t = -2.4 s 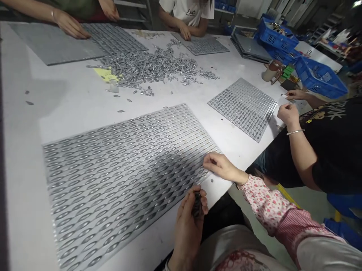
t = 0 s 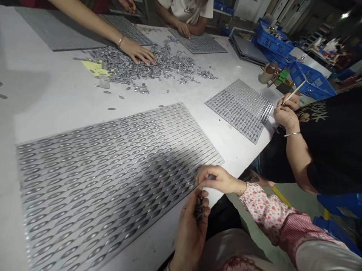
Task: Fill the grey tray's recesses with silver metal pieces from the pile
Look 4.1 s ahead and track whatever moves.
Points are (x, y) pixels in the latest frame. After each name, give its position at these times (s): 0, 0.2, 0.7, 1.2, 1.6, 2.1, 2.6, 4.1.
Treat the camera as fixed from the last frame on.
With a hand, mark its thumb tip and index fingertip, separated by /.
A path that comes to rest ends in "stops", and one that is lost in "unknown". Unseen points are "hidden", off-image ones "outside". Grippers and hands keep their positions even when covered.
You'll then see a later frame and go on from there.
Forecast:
handful of silver metal pieces: (199, 209) (198, 210) (197, 208) (196, 205) (197, 207) (201, 209) (201, 209) (208, 208)
left hand: (197, 192)/(198, 189) (198, 193)/(200, 190) (194, 196)/(197, 191) (193, 195)/(196, 185) (192, 194)/(194, 187) (200, 195)/(201, 189) (201, 198)/(201, 191) (209, 194)/(210, 189)
right hand: (201, 183)/(200, 182) (205, 160)/(202, 163) (198, 166)/(200, 166) (198, 165)/(200, 166) (197, 202)/(197, 199) (208, 162)/(205, 163) (201, 168)/(206, 167) (218, 172)/(216, 172)

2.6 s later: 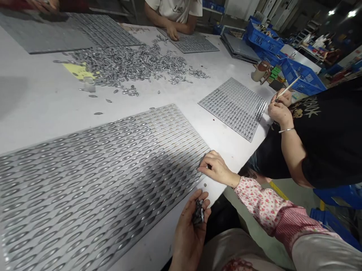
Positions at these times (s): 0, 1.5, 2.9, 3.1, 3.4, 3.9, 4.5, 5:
handful of silver metal pieces: (198, 213) (205, 211) hidden hidden (204, 209) (204, 208) (206, 210) (207, 211)
left hand: (197, 201)/(197, 194) (205, 196)/(206, 192) unknown
right hand: (196, 170)/(202, 169) (213, 173)/(211, 174) (204, 203)/(205, 198) (206, 197)/(208, 196) (216, 172)/(214, 174) (218, 157)/(216, 161) (218, 158)/(215, 158) (217, 160)/(217, 162)

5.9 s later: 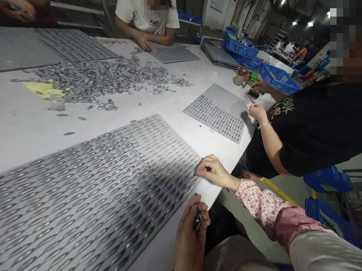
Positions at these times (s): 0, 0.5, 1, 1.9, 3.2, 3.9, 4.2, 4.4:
right hand: (196, 174)/(198, 174) (196, 173)/(198, 172) (202, 171)/(202, 172) (206, 160)/(208, 162) (190, 171)/(192, 172) (200, 173)/(201, 174) (197, 162)/(197, 165) (197, 164)/(197, 163)

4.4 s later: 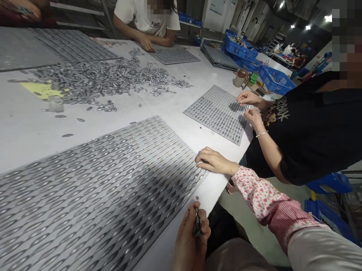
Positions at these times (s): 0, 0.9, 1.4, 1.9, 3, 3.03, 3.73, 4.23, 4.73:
right hand: (197, 166)/(197, 165) (195, 170)/(196, 167) (199, 205)/(200, 203) (205, 156)/(204, 159) (201, 162)/(203, 163) (201, 163)/(203, 163) (213, 148)/(214, 150) (202, 167)/(203, 167) (191, 175)/(191, 174)

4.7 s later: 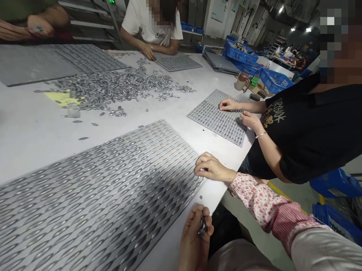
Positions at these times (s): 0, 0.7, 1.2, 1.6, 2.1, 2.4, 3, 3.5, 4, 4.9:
handful of silver metal pieces: (203, 226) (203, 226) (203, 226) (204, 226) (200, 221) (198, 221) (197, 229) (199, 226) (198, 223) (198, 219)
left hand: (203, 209)/(201, 207) (203, 209)/(202, 205) (203, 207)/(204, 207) (205, 207)/(204, 206) (201, 207)/(199, 204) (198, 203)/(196, 204) (196, 208)/(196, 204) (200, 209)/(197, 205) (197, 206)/(194, 203) (198, 206)/(197, 199)
right hand: (194, 175)/(195, 174) (202, 168)/(203, 168) (204, 170)/(205, 169) (203, 169)/(205, 169) (210, 160)/(211, 161) (199, 207)/(197, 204) (184, 179)/(188, 178) (185, 177)/(190, 176) (185, 176)/(189, 174) (190, 169)/(195, 171)

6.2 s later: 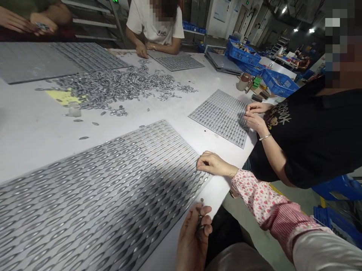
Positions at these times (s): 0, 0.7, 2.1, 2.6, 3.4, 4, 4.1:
handful of silver metal pieces: (200, 225) (200, 225) (201, 226) (199, 230) (203, 245) (201, 237) (200, 241)
left hand: (200, 208)/(200, 205) (196, 209)/(195, 211) (202, 212)/(199, 210) (199, 216)/(200, 211) (201, 230)/(197, 222) (200, 214)/(202, 217) (199, 216)/(201, 219)
right hand: (196, 169)/(199, 170) (199, 215)/(200, 208) (204, 161)/(204, 163) (211, 152)/(211, 154) (211, 160)/(210, 162) (204, 170)/(203, 170) (196, 184)/(192, 179)

